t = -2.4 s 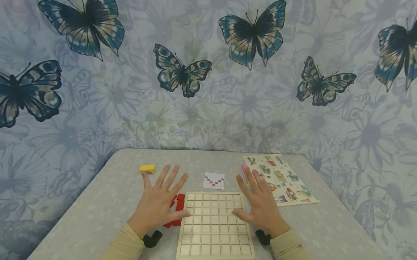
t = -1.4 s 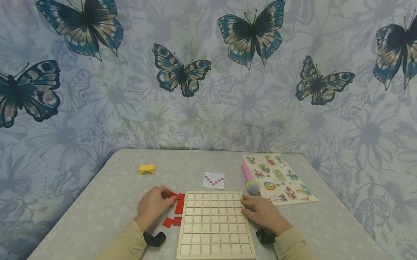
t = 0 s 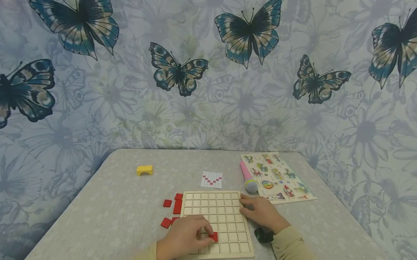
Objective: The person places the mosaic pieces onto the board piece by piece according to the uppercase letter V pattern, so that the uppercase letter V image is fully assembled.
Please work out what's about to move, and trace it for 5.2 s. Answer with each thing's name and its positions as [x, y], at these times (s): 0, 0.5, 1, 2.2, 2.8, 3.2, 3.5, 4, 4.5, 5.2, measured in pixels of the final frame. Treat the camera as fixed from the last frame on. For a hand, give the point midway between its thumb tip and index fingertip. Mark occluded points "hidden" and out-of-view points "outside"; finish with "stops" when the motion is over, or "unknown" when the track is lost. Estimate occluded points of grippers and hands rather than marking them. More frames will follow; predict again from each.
red square mosaic tile: [167, 204] [167, 204] [167, 204] [167, 204] [168, 204] [168, 202] [171, 200] [186, 207] [200, 224] [204, 228]
left hand: [208, 239] [211, 240] [210, 232] [162, 204] [162, 204] [163, 202] [165, 201] [180, 209] [194, 227] [199, 231]

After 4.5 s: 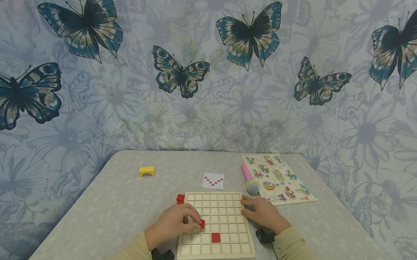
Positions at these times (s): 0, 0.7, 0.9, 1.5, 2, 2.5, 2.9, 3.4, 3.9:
left hand: [195, 227] [200, 231] [200, 231] [201, 231] [200, 229] [190, 210] [171, 203] stops

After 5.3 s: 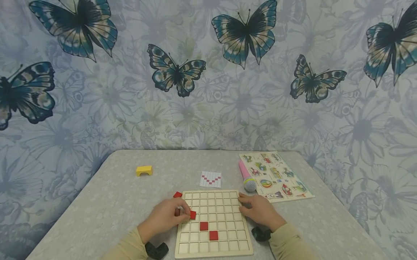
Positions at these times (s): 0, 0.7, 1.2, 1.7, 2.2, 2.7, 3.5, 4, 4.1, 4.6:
red square mosaic tile: [178, 195] [178, 195] [178, 195] [178, 195] [178, 195] [178, 195] [178, 194] [178, 195] [178, 195] [184, 202]
left hand: [184, 216] [188, 219] [188, 217] [169, 195] [171, 196] [172, 196] [173, 196] [173, 197] [173, 197] [178, 203]

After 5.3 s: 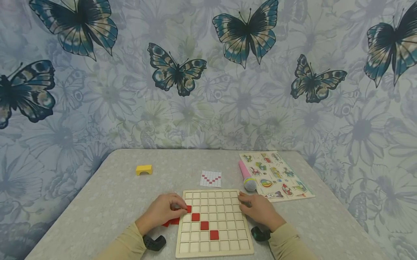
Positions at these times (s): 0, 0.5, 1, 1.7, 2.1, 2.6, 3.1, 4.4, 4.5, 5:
red square mosaic tile: [177, 212] [177, 212] [177, 212] [177, 211] [177, 209] [182, 209] [200, 216] [223, 225] stops
left hand: [182, 211] [183, 211] [171, 208] [169, 212] [168, 211] [174, 212] [194, 219] [217, 228] [217, 228] [205, 214]

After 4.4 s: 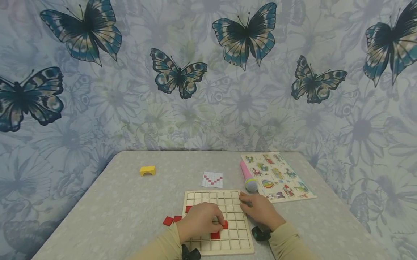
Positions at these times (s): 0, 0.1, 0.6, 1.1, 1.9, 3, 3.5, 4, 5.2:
red square mosaic tile: [178, 219] [178, 219] [178, 219] [178, 219] [175, 219] [174, 216] [177, 214] [182, 213] [230, 216]
left hand: [217, 227] [218, 227] [206, 213] [171, 219] [170, 217] [169, 216] [170, 215] [175, 213] [224, 218]

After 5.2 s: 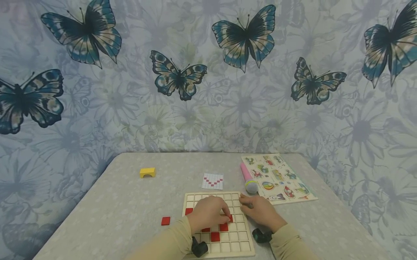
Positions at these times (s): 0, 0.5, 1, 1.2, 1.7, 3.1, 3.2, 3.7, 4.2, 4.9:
red square mosaic tile: [166, 221] [166, 221] [166, 221] [166, 221] hidden [165, 220] [165, 220] [167, 217] [180, 216] [225, 210]
left hand: [224, 220] [225, 220] [227, 221] [227, 221] [182, 207] [159, 219] [160, 220] [161, 218] [173, 218] [218, 210]

